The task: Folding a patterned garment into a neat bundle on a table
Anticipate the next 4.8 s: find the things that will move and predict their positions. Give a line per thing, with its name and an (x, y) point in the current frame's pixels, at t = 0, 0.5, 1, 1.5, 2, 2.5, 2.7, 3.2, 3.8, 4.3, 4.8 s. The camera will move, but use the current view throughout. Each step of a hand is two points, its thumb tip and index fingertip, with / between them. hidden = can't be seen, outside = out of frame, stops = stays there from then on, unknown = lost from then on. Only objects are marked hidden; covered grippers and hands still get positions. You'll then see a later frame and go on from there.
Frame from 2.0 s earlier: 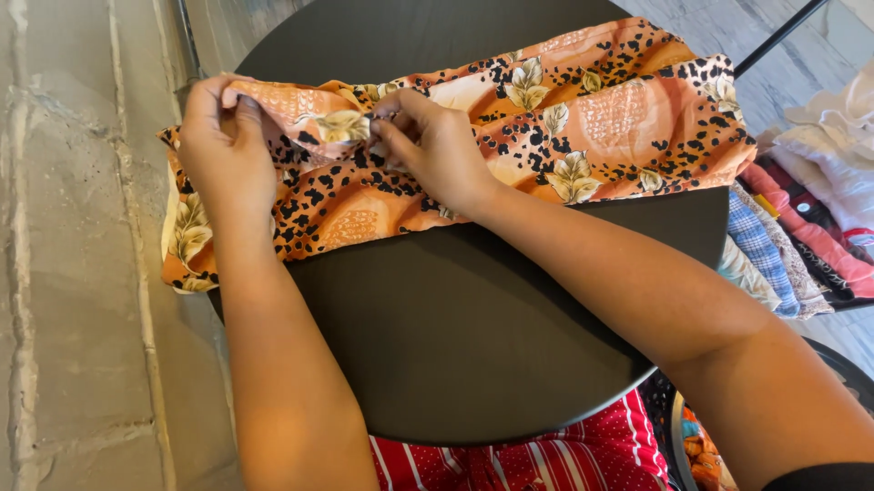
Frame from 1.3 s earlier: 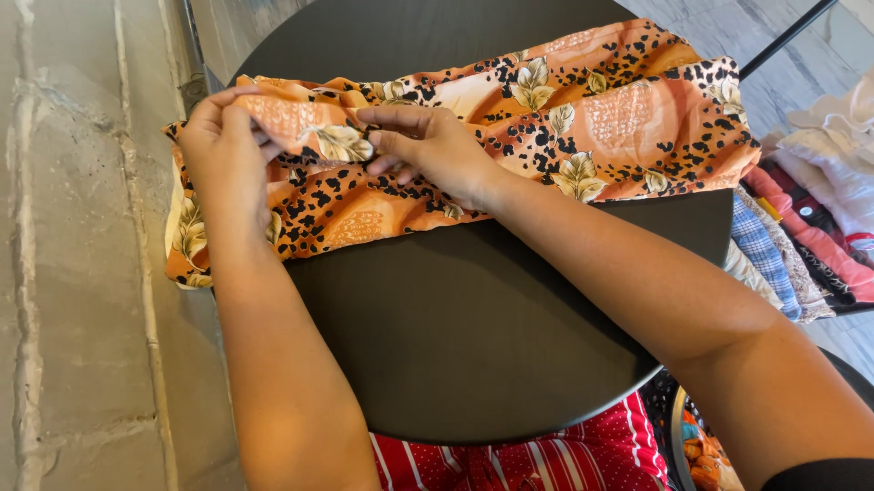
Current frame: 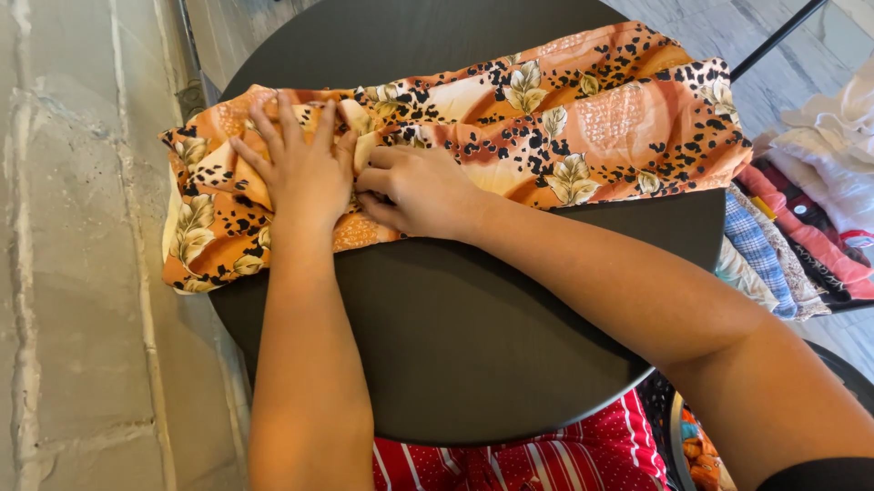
orange patterned shirt with cream collar: (457, 147) (455, 150) (453, 154) (463, 156) (464, 158) (446, 150) (445, 153) (419, 160) (286, 172) (312, 172) (386, 154)
left hand: (349, 123)/(329, 95) (353, 122)/(311, 91) (384, 134)/(315, 104) (389, 122)/(317, 78) (508, 154)/(483, 101) (503, 155)/(478, 102) (497, 156)/(471, 105) (378, 91)/(387, 63) (147, 139)/(204, 81) (207, 134)/(268, 84) (214, 121)/(277, 80)
right hand: (362, 200)/(368, 194) (373, 153)/(351, 110) (415, 154)/(407, 111) (583, 85)/(586, 51) (595, 79)/(581, 48) (691, 53)/(671, 103) (680, 58)/(704, 101) outside (340, 81)/(355, 26) (403, 99)/(412, 62) (500, 81)/(507, 39)

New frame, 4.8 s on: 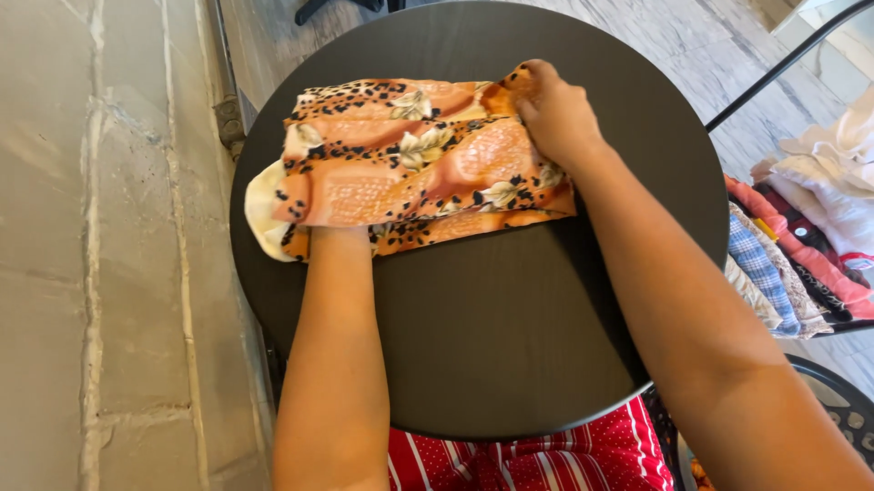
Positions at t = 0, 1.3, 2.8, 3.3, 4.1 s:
orange patterned shirt with cream collar: (417, 164) (487, 149) (471, 164) (452, 164) (449, 168)
left hand: (269, 128)/(325, 96) (356, 160)/(335, 118) (425, 126)/(423, 105) (474, 154)/(442, 95) (419, 142)/(406, 102)
right hand: (522, 102)/(529, 66) (416, 237)/(417, 212) (572, 103)/(583, 94) (566, 113)/(578, 96) (402, 251)/(399, 203)

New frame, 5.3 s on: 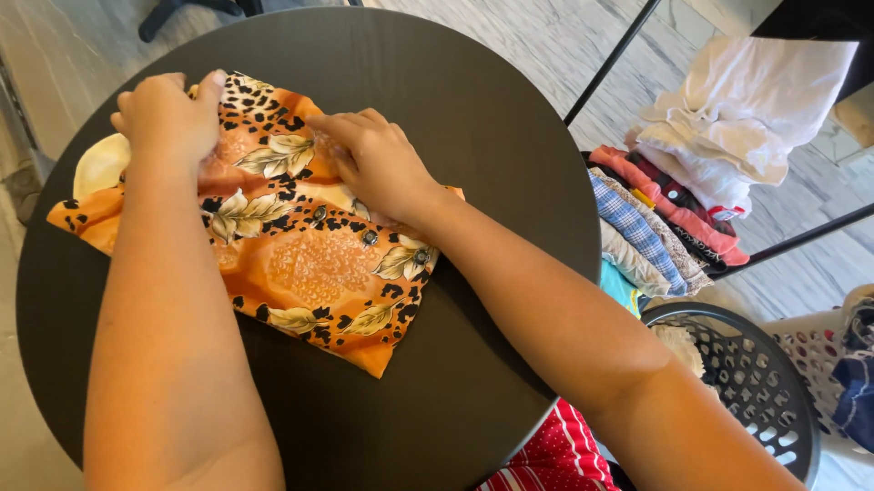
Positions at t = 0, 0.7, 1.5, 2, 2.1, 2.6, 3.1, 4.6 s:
orange patterned shirt with cream collar: (280, 218) (273, 214) (270, 226) (265, 230) (259, 226) (245, 228) (227, 227) (233, 218)
left hand: (216, 68)/(186, 80) (204, 54)/(201, 47) (147, 56)/(124, 45) (252, 142)/(178, 109) (253, 140)/(185, 101) (267, 168)/(227, 130) (259, 177)/(230, 123) (40, 140)/(117, 160)
right hand: (333, 144)/(307, 120) (324, 138)/(293, 120) (344, 146)/(318, 104) (295, 205)/(266, 172) (294, 207)/(265, 169) (293, 208)/(280, 183) (343, 299)/(288, 269) (274, 183)/(271, 175)

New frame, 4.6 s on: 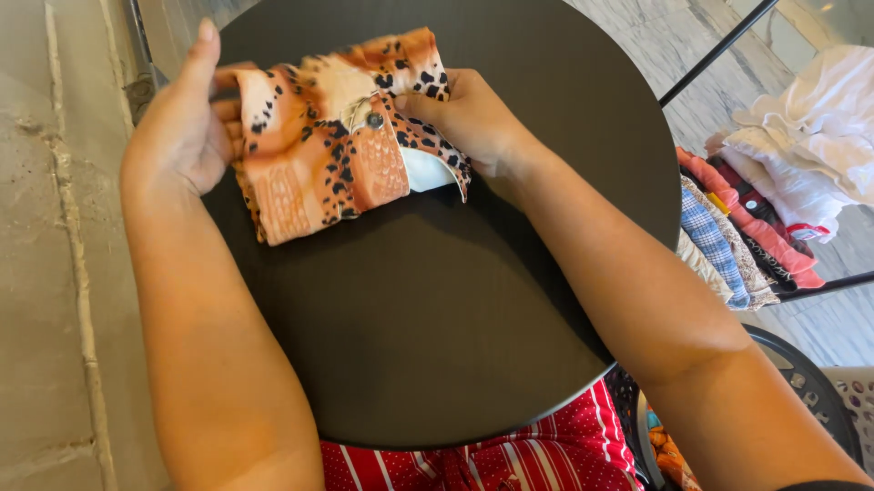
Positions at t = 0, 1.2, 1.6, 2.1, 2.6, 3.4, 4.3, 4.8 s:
orange patterned shirt with cream collar: (348, 136) (333, 130) (332, 126) (316, 120) (368, 88) (380, 188) (386, 190) (389, 188)
left hand: (217, 29)/(259, 67) (384, 97)/(360, 61) (354, 67)/(342, 42) (371, 210)/(318, 114) (303, 112)/(318, 99) (305, 102)/(302, 71) (398, 134)/(390, 125) (403, 143)/(404, 119)
right hand: (394, 107)/(389, 102) (419, 102)/(404, 63) (427, 204)/(365, 135) (422, 157)/(365, 124) (430, 86)/(430, 31) (429, 89)/(439, 47) (395, 128)/(425, 132) (426, 128)/(433, 127)

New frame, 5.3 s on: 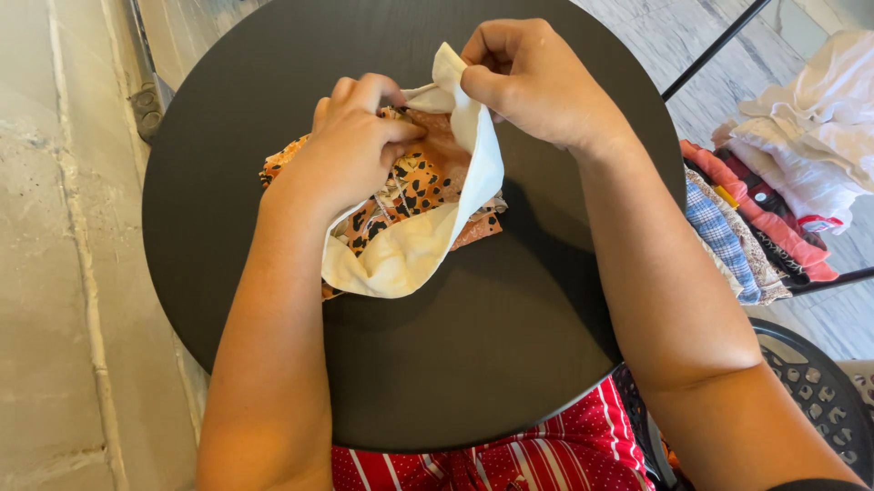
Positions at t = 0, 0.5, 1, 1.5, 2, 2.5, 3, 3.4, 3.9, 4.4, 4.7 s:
orange patterned shirt with cream collar: (389, 191) (390, 188) (375, 201) (375, 203) (378, 205) (383, 203) (380, 206) (373, 206) (386, 197) stops
left hand: (398, 140)/(423, 140) (397, 144)/(434, 113) (329, 108)/(358, 102) (361, 201)/(343, 184) (368, 129)/(359, 172) (419, 153)/(376, 140) (417, 172)/(372, 130) (360, 168)/(389, 140) (397, 169)/(398, 136) (396, 169)/(396, 134) (389, 168)/(398, 136)
right hand: (478, 83)/(471, 90) (461, 79)/(443, 84) (415, 209)/(401, 182) (409, 199)/(376, 186) (401, 241)/(382, 228) (409, 120)/(412, 115) (437, 114)/(436, 103) (388, 204)/(376, 194) (375, 291)/(389, 257) (363, 277)/(375, 248) (403, 235)/(387, 245)

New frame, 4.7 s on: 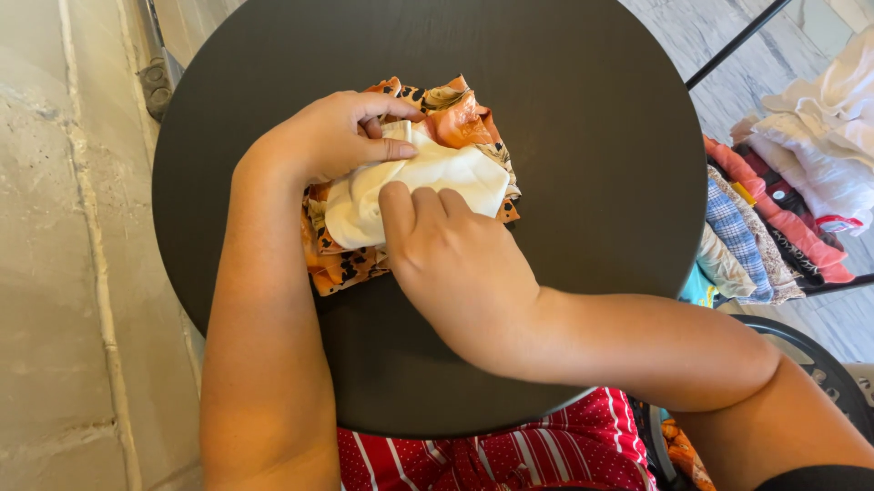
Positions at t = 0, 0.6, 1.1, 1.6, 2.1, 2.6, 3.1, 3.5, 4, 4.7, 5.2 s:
orange patterned shirt with cream collar: (406, 181) (403, 183) (402, 191) (401, 188) (402, 184) (411, 195) (440, 187) (529, 187) (774, 154) outside outside
left hand: (410, 154)/(419, 121) (411, 158)/(419, 119) (418, 162)/(392, 154) (373, 157)/(386, 149) (357, 154)/(290, 115) (382, 170)/(354, 179) (404, 155)/(388, 119) (509, 151)/(472, 103) (801, 125)/(771, 60) outside outside
right hand: (426, 223)/(410, 232) (418, 281)/(398, 271) (438, 119)/(453, 114) (448, 76)/(475, 64) (433, 125)/(479, 130) (432, 156)/(445, 125) (470, 155)/(483, 123) (581, 149)/(545, 83) (815, 144)/(815, 105) outside outside

